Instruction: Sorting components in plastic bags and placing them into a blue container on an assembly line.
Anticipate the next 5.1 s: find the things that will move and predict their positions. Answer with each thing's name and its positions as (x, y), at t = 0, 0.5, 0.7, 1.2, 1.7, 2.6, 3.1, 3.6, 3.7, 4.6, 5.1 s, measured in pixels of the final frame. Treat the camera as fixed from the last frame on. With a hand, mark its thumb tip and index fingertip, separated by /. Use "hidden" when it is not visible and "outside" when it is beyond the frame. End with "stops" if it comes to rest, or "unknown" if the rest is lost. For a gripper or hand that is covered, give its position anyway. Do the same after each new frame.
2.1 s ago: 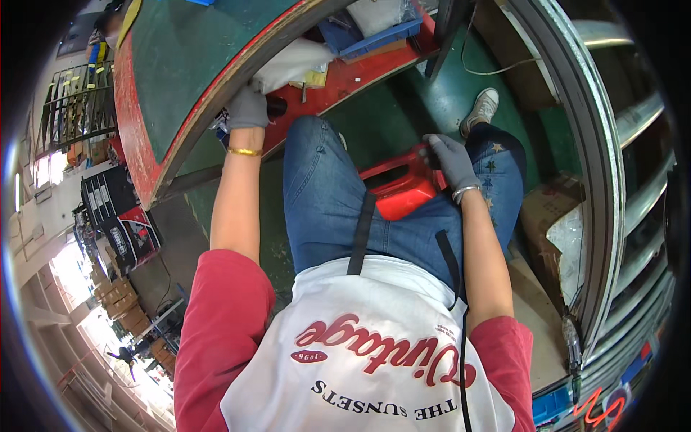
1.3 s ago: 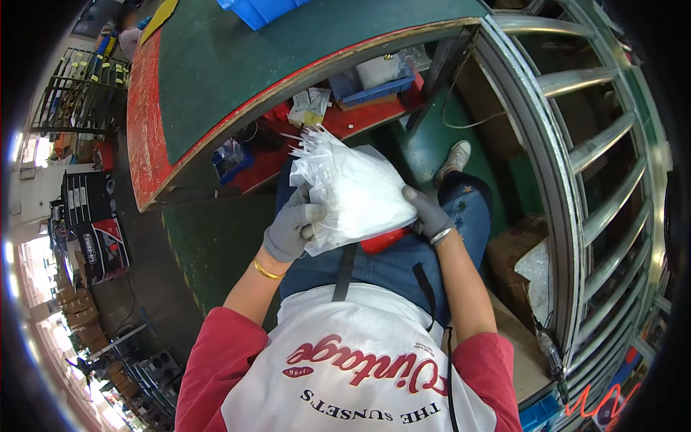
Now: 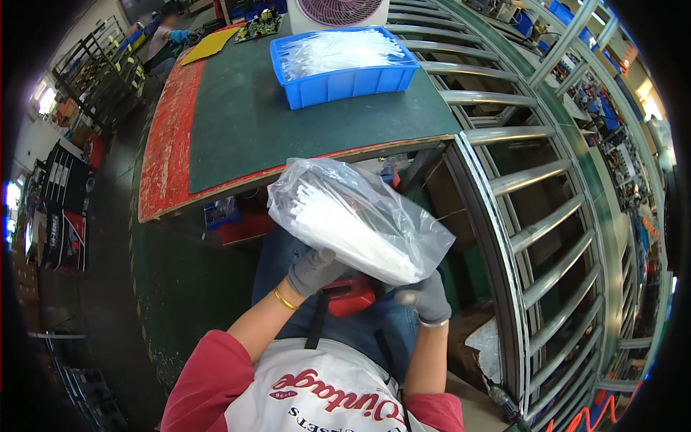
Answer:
clear bag of long white cable ties: (354, 225) (364, 244) (371, 248) (374, 270) (381, 275) (409, 265) (413, 269) (411, 271) (411, 271) (452, 293) (467, 304)
light blue plastic bin: (360, 174) (360, 174) (360, 174) (360, 174) (360, 174) (360, 174) (355, 173) (348, 179) (348, 180) (336, 294) (334, 305)
left hand: (336, 246)/(355, 220) (320, 251)/(364, 246) (330, 252)/(377, 246) (356, 270)/(364, 257) (360, 269)/(374, 268) (341, 205)/(342, 215) (344, 175)/(349, 176) (332, 182)/(339, 184) (330, 185)/(338, 187) (271, 284)/(282, 273) (285, 272)/(272, 230)
right hand: (399, 300)/(400, 248) (411, 260)/(403, 250) (419, 271)/(403, 255) (390, 281)/(404, 260) (406, 270)/(404, 257) (415, 272)/(408, 265) (425, 278)/(417, 268) (422, 278)/(415, 268) (421, 277)/(414, 268) (473, 303)/(468, 284) (490, 317)/(486, 295)

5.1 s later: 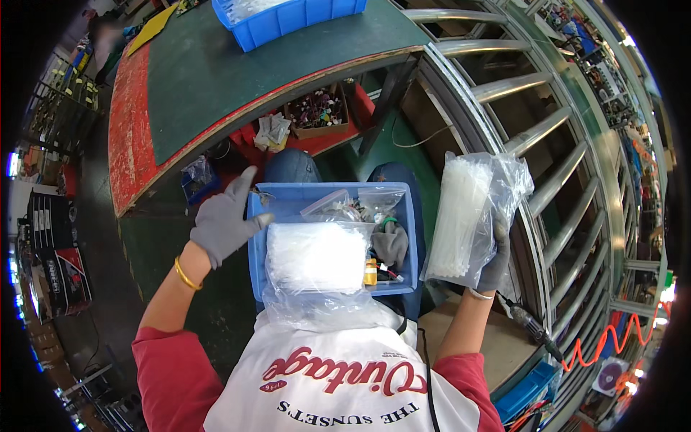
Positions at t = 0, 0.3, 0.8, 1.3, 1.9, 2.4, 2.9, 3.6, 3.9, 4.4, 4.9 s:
clear bag of long white cable ties: (473, 216) (480, 193) (378, 149) (310, 200) (334, 216) (337, 219) (331, 205) stops
clear bag of short white cable ties: (316, 261) (318, 258) (314, 275) (318, 280) (309, 276) (304, 275) (312, 280) (305, 271) (307, 256) (305, 251) (315, 251)
left hand: (271, 218)/(249, 178) (320, 287)/(335, 263) (296, 312)/(323, 302) (296, 300)/(319, 289) (292, 251)/(305, 221) (303, 237)/(306, 213) (309, 314)/(321, 251) (229, 280)/(246, 246) (283, 269)/(280, 234) (278, 234)/(248, 196) (284, 234)/(270, 202)
right hand: (499, 229)/(490, 206) (516, 214)/(505, 182) (451, 188)/(437, 158) (356, 193)/(335, 187) (342, 294)/(320, 266) (334, 307)/(316, 252) (344, 291)/(325, 261) (354, 286)/(343, 264) (350, 260)/(355, 241) (344, 238)/(339, 225) (399, 245)/(410, 223)

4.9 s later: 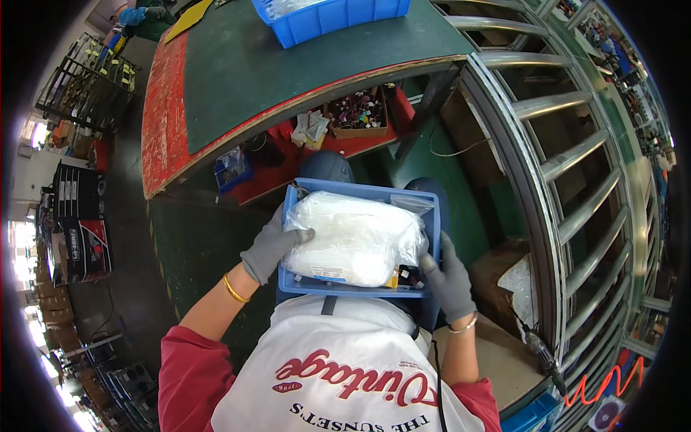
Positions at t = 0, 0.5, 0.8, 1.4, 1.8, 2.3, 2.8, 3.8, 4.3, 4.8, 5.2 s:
small white plastic packets: (309, 127) (309, 127) (309, 127) (309, 127) (309, 127) (309, 127) (309, 127) (325, 142) (318, 139) (333, 143) (424, 182)
left hand: (312, 235)/(301, 201) (289, 219)/(290, 177) (297, 144)/(292, 140) (303, 124)/(298, 133) (294, 128)/(286, 123) (272, 122)/(270, 114) (316, 137)/(311, 134) (323, 144)/(315, 132) (314, 137)/(310, 129) (322, 140)/(312, 134) (390, 188)/(402, 176)

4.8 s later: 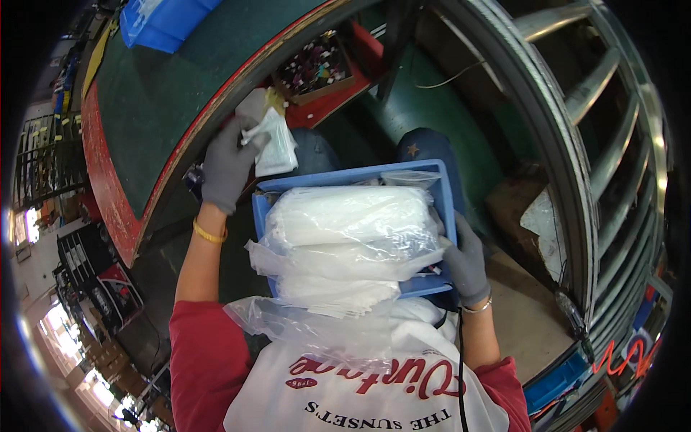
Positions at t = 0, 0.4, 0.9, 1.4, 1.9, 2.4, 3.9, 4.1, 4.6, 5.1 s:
small white plastic packets: (273, 144) (415, 202) (392, 201) (391, 189) (380, 178) (380, 178) (359, 102) (317, 76) (336, 41) (336, 41)
cardboard box of small components: (313, 67) (313, 67) (313, 67) (313, 67) (313, 67) (313, 67) (313, 67) (313, 67) (324, 67) (327, 57)
left hand: (266, 135)/(254, 129) (363, 185)/(375, 169) (364, 202)/(376, 175) (361, 198)/(362, 178) (329, 178)/(345, 150) (262, 253)/(270, 235) (343, 96)/(347, 97) (306, 67)/(308, 69) (320, 101)/(311, 94) (333, 83)/(328, 79)

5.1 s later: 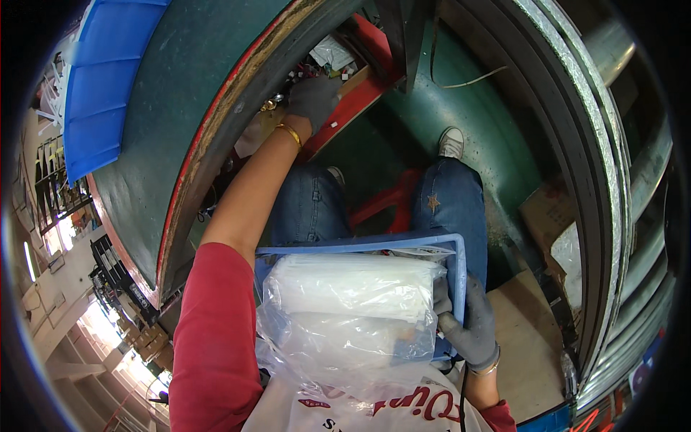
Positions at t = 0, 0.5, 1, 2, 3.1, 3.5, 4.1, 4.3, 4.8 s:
light blue plastic bin: (360, 302) (361, 304) (355, 315) (334, 353) (341, 342) (341, 332) (350, 165) (331, 124) (315, 109)
clear bag of short white cable ties: (340, 346) (340, 346) (340, 346) (324, 367) (298, 412) (298, 412) (298, 412) (298, 412) hidden
cardboard box of small components: (324, 69) (328, 63) (321, 85) stops
left hand: (340, 95)/(334, 90) (343, 86)/(338, 78) (243, 186)/(244, 169) (287, 341)/(270, 278) (333, 348)/(326, 309) (308, 338)/(304, 301) (302, 185)/(295, 157) (297, 149)/(290, 127) (291, 119)/(290, 112)
right hand: (441, 320)/(448, 280) (444, 319)/(449, 281) (444, 320)/(450, 288) (440, 329)/(453, 294) (444, 298)/(443, 276) (447, 303)/(447, 276) (440, 187)/(440, 174) (388, 127)/(391, 122) (329, 73)/(353, 55)

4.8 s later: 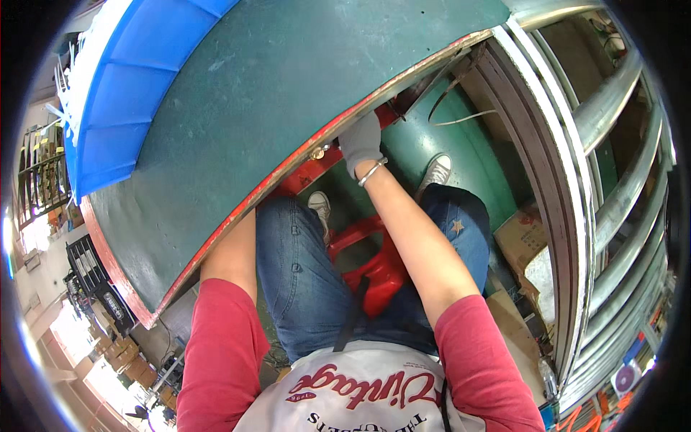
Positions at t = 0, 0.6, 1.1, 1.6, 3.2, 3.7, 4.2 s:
light blue plastic bin: (327, 158) (307, 149) stops
grey work glove: hidden hidden hidden hidden (371, 195) (393, 283) (403, 236)
left hand: (291, 147)/(288, 139) (325, 206)/(325, 188) (334, 290)/(354, 283) (363, 255)/(382, 257) (329, 187)/(329, 188) (370, 251)/(383, 244) (424, 273)/(419, 231)
right hand: (334, 107)/(357, 90) (387, 213)/(372, 206) (385, 336)/(348, 293) (395, 314)/(370, 289) (390, 337)/(371, 332) (382, 311)/(391, 257) (435, 239)/(400, 215)

